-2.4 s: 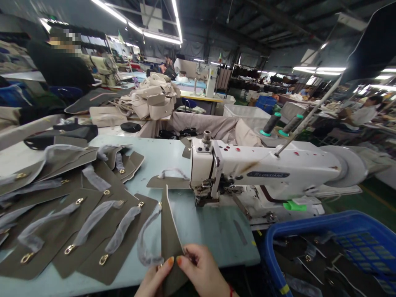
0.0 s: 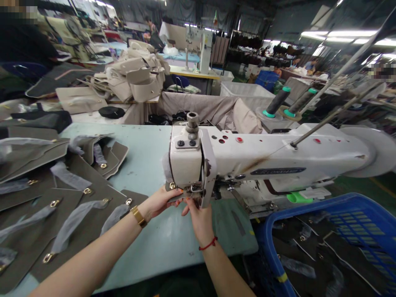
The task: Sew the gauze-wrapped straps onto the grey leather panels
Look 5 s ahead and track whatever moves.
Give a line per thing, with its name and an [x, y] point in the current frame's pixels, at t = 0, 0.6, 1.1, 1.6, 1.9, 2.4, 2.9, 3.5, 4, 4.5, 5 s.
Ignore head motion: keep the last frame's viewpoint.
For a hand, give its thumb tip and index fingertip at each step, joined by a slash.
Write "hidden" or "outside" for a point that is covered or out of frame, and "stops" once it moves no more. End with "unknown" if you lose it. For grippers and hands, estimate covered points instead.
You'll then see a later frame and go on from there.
grey leather panel with gauze-wrapped strap: [171, 175] [164, 168] [154, 188] [157, 207] [159, 211] [159, 211] [159, 211] [159, 211] [160, 212] [160, 209] [150, 212]
grey leather panel with gauze-wrapped strap: [165, 149] [165, 149] [165, 149] [165, 149] [165, 149] hidden hidden [113, 193] [170, 107] hidden hidden
small thread snips: hidden [198, 208] [203, 211] [215, 218] [223, 227] [208, 231] [186, 228] [184, 190] [198, 226] [199, 215] [198, 215]
left hand: [183, 191]/[184, 193] [182, 192]/[181, 196] [184, 198]/[187, 203] [191, 204]/[196, 212] [187, 224]/[188, 241] unknown
right hand: [189, 197]/[183, 211] [188, 202]/[183, 217] [193, 206]/[189, 213] [205, 212]/[200, 220] [214, 219]/[211, 230] [203, 231]/[201, 231] [185, 232]/[183, 222] [176, 196]/[175, 196] [190, 223]/[189, 227] [193, 212]/[186, 212] [190, 212]/[190, 223]

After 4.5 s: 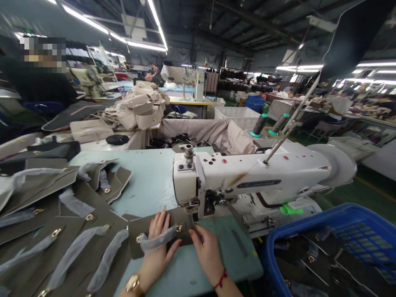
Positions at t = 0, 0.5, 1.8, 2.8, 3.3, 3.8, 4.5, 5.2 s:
grey leather panel with gauze-wrapped strap: [161, 231] [151, 235] [153, 228] [151, 226] [150, 220] [153, 215] [147, 219] [150, 220]
small thread snips: [198, 233] [197, 234] [199, 231] [198, 233] [199, 228] [198, 225] [197, 221] [199, 240]
left hand: [174, 240]/[171, 219] [179, 234]/[182, 214] [179, 223]/[179, 211] [179, 223]/[181, 213] [178, 214]/[182, 212] [176, 206]/[172, 207] [183, 215]/[187, 222] [184, 215]/[179, 228]
right hand: [192, 230]/[186, 231] [190, 231]/[190, 243] [190, 229]/[187, 244] [189, 229]/[188, 249] [190, 221]/[190, 242] [188, 214]/[186, 229] [188, 215]/[187, 229] [190, 238]/[187, 246]

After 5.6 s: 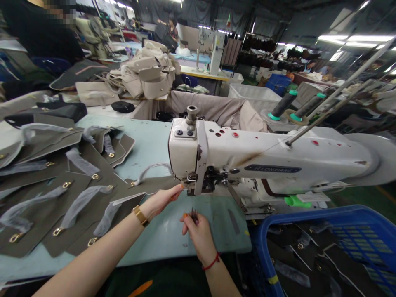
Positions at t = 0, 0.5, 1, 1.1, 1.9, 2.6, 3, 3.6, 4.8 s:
grey leather panel with gauze-wrapped strap: [152, 188] [150, 195] [157, 218] [155, 217] [153, 217] [181, 236] [182, 228] [180, 240] [180, 217]
small thread snips: [194, 217] [194, 220] [198, 216] [200, 212] [187, 198] [193, 201] [197, 203] [198, 223] [198, 205]
left hand: [182, 186]/[178, 197] [183, 184]/[182, 196] [183, 186]/[190, 192] [184, 190]/[190, 200] [188, 176]/[188, 171] [188, 185]/[193, 184] [172, 200]/[174, 186] [184, 206]/[186, 207] [184, 190]/[186, 188]
right hand: [186, 214]/[182, 221] [185, 217]/[181, 223] [190, 212]/[188, 221] [192, 207]/[190, 212] [180, 192]/[180, 204] [187, 194]/[185, 199] [187, 204]/[191, 211] [188, 216]/[185, 224] [186, 199]/[184, 203]

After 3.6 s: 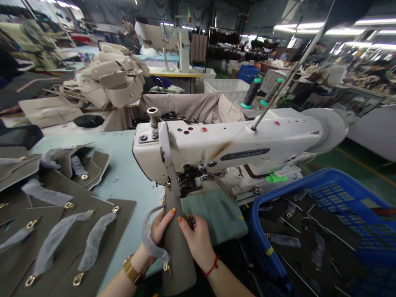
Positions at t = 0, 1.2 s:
grey leather panel with gauze-wrapped strap: [176, 243] [172, 221]
small thread snips: [191, 221] [188, 204]
left hand: [175, 209]/[178, 209] [171, 193]/[174, 191]
right hand: [180, 217]/[179, 227] [175, 201]/[175, 206]

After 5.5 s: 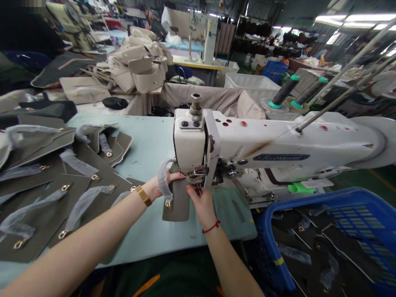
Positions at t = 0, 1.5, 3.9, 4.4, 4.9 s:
grey leather panel with gauze-wrapped strap: [178, 190] [181, 190] [185, 192] [184, 188] [180, 176]
left hand: [187, 176]/[189, 173] [186, 179]/[191, 174] [191, 184]/[189, 179] [188, 177]/[190, 171] [187, 171]/[189, 162]
right hand: [189, 187]/[188, 193] [190, 187]/[188, 193] [201, 186]/[201, 190] [196, 187]/[193, 194] [192, 186]/[190, 188]

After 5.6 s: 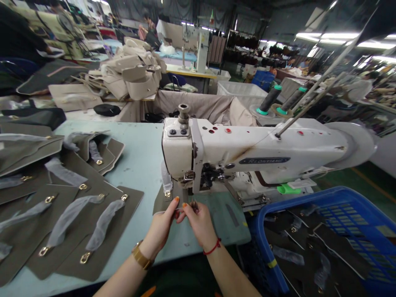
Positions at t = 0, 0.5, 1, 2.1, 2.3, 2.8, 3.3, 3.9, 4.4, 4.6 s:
grey leather panel with gauze-wrapped strap: [168, 186] [165, 183] [167, 186] [166, 177] [166, 177] [164, 176] [157, 190] [157, 188] [145, 196] [145, 205]
small thread snips: [194, 206] [194, 203] [197, 205] hidden hidden [194, 199] [199, 201] [187, 196] [192, 197] [194, 194]
right hand: [185, 203]/[181, 217] [184, 198]/[182, 210] [186, 203]/[184, 216] [185, 189]/[181, 203] [185, 188]/[180, 201] [184, 192]/[178, 203] [190, 196]/[189, 208] [178, 189]/[176, 201] [184, 192]/[179, 195] [185, 190]/[182, 190]

